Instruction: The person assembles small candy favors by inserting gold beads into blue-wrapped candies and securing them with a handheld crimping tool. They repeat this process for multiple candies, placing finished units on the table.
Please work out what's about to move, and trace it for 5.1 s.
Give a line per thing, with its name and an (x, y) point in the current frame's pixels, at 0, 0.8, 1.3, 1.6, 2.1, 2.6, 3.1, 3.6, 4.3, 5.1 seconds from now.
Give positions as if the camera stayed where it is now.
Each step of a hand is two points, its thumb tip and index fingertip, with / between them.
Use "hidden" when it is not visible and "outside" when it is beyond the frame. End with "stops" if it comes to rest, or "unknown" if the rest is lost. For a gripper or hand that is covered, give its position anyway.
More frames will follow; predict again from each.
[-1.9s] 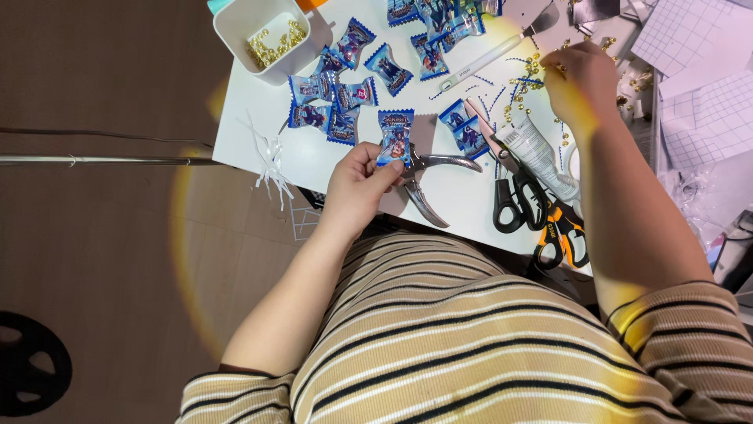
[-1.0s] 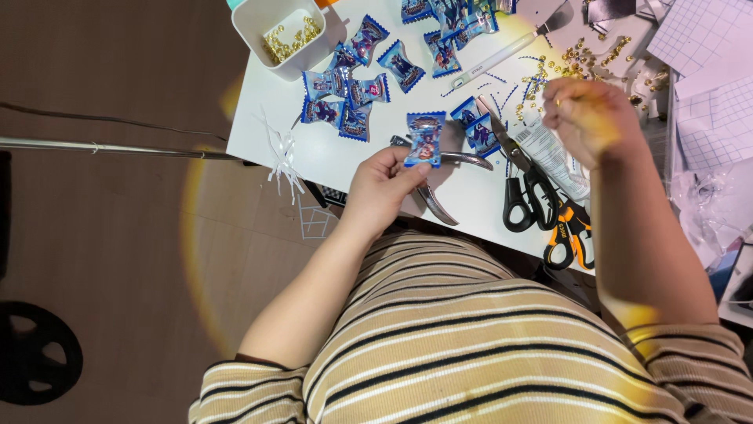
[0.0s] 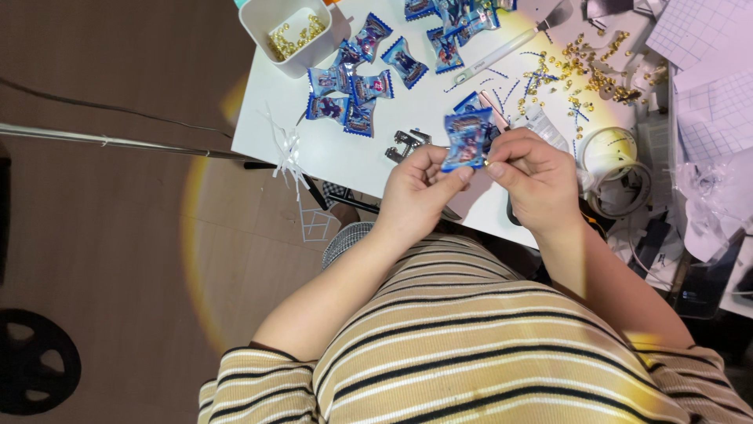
blue-wrapped candy: (467, 140) (406, 125) (408, 121) (413, 122) (407, 124) (404, 129) (412, 130) (421, 133) (451, 146) (471, 152)
small gold eyelet bead: hidden hidden hidden hidden hidden (536, 110) (543, 137) (537, 151) (469, 169) hidden
left hand: (469, 171)/(461, 159) (415, 153)/(409, 151) (418, 148)/(410, 145) (421, 150)/(415, 146) (415, 152)/(409, 148) (413, 155)/(406, 153) (420, 157)/(413, 153) (429, 161)/(421, 155) (461, 172)/(457, 163) (465, 175)/(465, 159)
right hand: (486, 164)/(493, 160) (563, 81)/(544, 71) (550, 132)/(551, 112) (541, 111)/(537, 102) (521, 114)/(528, 108) (543, 104)/(539, 102) (547, 142)/(548, 129) (542, 155)/(537, 145) (473, 168)/(472, 161) (476, 168)/(483, 165)

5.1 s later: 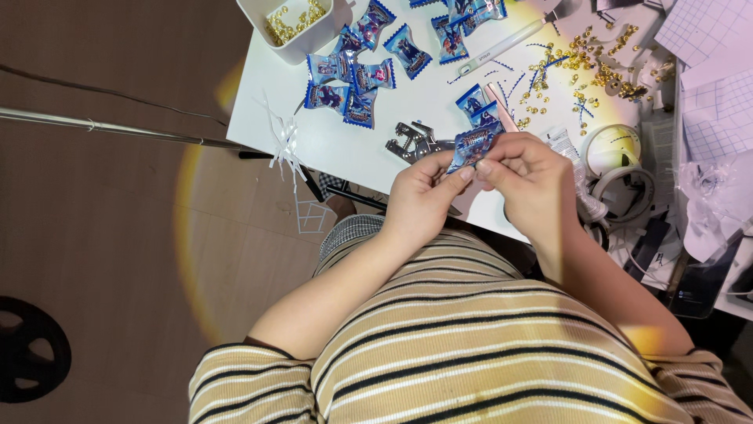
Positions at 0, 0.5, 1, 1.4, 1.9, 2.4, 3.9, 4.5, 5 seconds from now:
blue-wrapped candy: (474, 146) (455, 153) (465, 159) (467, 162) (473, 164) (472, 156) (453, 148) (416, 153) (400, 135)
silver crimping pliers: (426, 145) (426, 145) (426, 145) (426, 145) (426, 145) (426, 145) (426, 145) (426, 145) (438, 159)
left hand: (468, 169)/(468, 153) (472, 176)/(471, 178) (467, 176)/(470, 182) (467, 187)/(477, 185) (472, 185)/(481, 184) (473, 177)/(482, 179) (461, 172)/(465, 169) (432, 153)/(419, 148) (401, 145)/(411, 124)
right hand: (479, 163)/(486, 159) (480, 170)/(481, 167) (482, 172)/(482, 170) (484, 174)/(482, 175) (489, 171)/(488, 174) (492, 167)/(490, 166) (468, 166)/(473, 154) (441, 172)/(455, 166) (424, 207)/(457, 143)

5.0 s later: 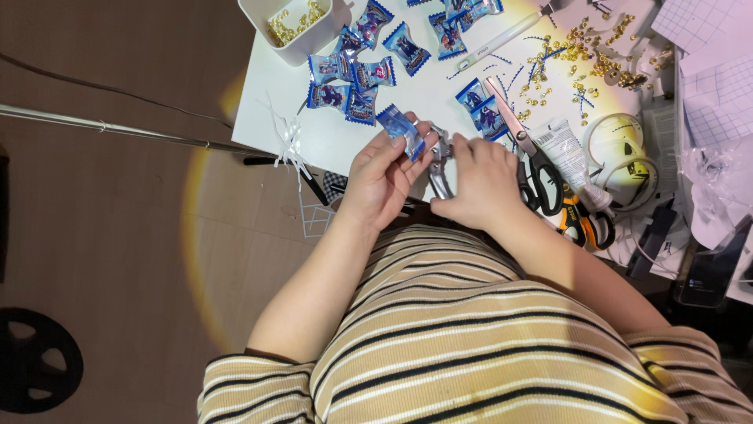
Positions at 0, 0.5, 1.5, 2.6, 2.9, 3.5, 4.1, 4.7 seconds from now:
blue-wrapped candy: (401, 131) (431, 115) (460, 120) (491, 133) (485, 131) (479, 135) (459, 132) (513, 128)
silver crimping pliers: (440, 155) (474, 184) (500, 191) (539, 200) (530, 196) (528, 198) (494, 201) (503, 191)
left hand: (403, 140)/(412, 120) (431, 128)/(442, 100) (461, 138)/(471, 111) (492, 149)/(500, 131) (489, 145)/(494, 128) (489, 152)/(492, 128) (525, 234)/(519, 183) (529, 226)/(518, 186)
right hand: (428, 203)/(458, 139) (544, 231)/(473, 203) (570, 236)/(502, 215) (617, 211)/(520, 229) (623, 202)/(532, 212) (611, 229)/(510, 219) (496, 255)/(510, 183) (482, 222)/(479, 196)

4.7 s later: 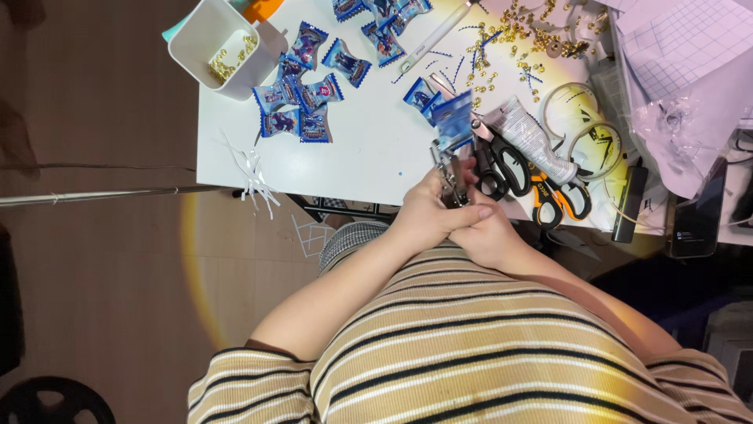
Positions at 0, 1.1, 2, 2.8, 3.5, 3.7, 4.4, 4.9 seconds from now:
blue-wrapped candy: (454, 121) (386, 143) (355, 32) hidden hidden hidden hidden hidden
blue-wrapped candy: (346, 62) (346, 62) (346, 62) (363, 51) (407, 171) (407, 167) (397, 158) (395, 157)
silver crimping pliers: (453, 185) (431, 194) (385, 161) (383, 161) (404, 193) stops
left hand: (487, 213)/(471, 176) (378, 136)/(375, 103) (344, 40)/(330, 42) (358, 65)/(356, 56) (411, 164)/(411, 114) (391, 178)/(393, 150) (402, 182)/(399, 183) (396, 181)/(396, 176)
right hand: (446, 217)/(438, 192) (462, 219)/(429, 216) (396, 202)/(400, 142) (394, 194)/(403, 143) (422, 172)/(421, 166) (423, 167)/(425, 163) (417, 170)/(413, 170) (404, 173)/(409, 177)

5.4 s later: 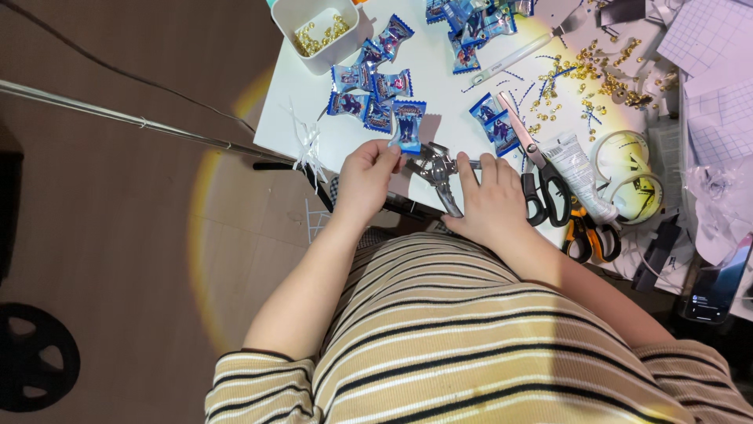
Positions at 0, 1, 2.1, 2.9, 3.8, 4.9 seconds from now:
blue-wrapped candy: (407, 126) (455, 150) (443, 138) (418, 106) (435, 112) (484, 125)
silver crimping pliers: (442, 171) (479, 185) (478, 173) (449, 140) stops
left hand: (394, 149)/(404, 157) (434, 163)/(438, 175) (425, 152)/(429, 160) (412, 136)/(416, 135) (428, 138)/(431, 144) (465, 155)/(471, 155)
right hand: (446, 217)/(464, 155) (546, 235)/(496, 221) (538, 224)/(456, 186) (454, 168)/(462, 142) (541, 109)/(535, 113) (492, 144)/(496, 137)

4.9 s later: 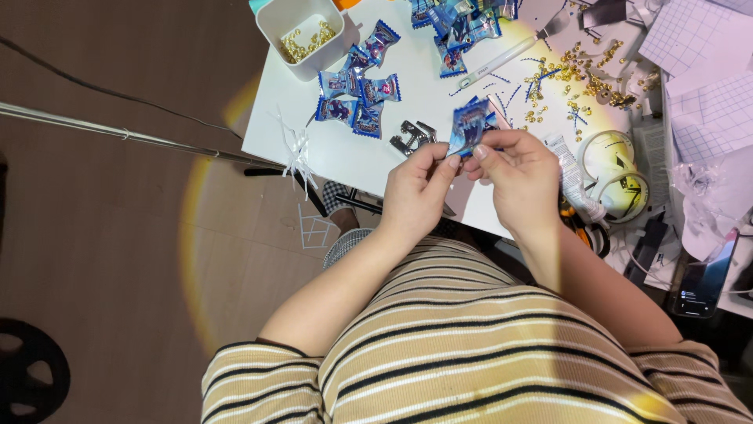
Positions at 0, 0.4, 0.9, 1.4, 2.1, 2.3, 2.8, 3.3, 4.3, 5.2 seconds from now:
blue-wrapped candy: (469, 128) (480, 137) (409, 130) (376, 119) (425, 113) (420, 113) (427, 111) (430, 108) (442, 110) (420, 109)
silver crimping pliers: (424, 141) (424, 141) (424, 141) (435, 153) (458, 173) (451, 177) (455, 183) (458, 184) (460, 165) (478, 134)
left hand: (451, 159)/(458, 159) (461, 164)/(466, 159) (412, 132)/(414, 130) (373, 123)/(380, 123) (422, 121)/(435, 111) (415, 120)/(428, 111) (424, 122)/(435, 109) (483, 215)/(472, 155) (463, 153)/(466, 150) (419, 118)/(419, 79)
right hand: (478, 147)/(482, 140) (485, 154)/(484, 154) (439, 183)/(458, 138) (437, 209)/(460, 145) (528, 225)/(477, 204) (522, 225)/(474, 205) (509, 241)/(456, 199) (472, 229)/(468, 178) (461, 223)/(458, 216) (546, 181)/(452, 184)

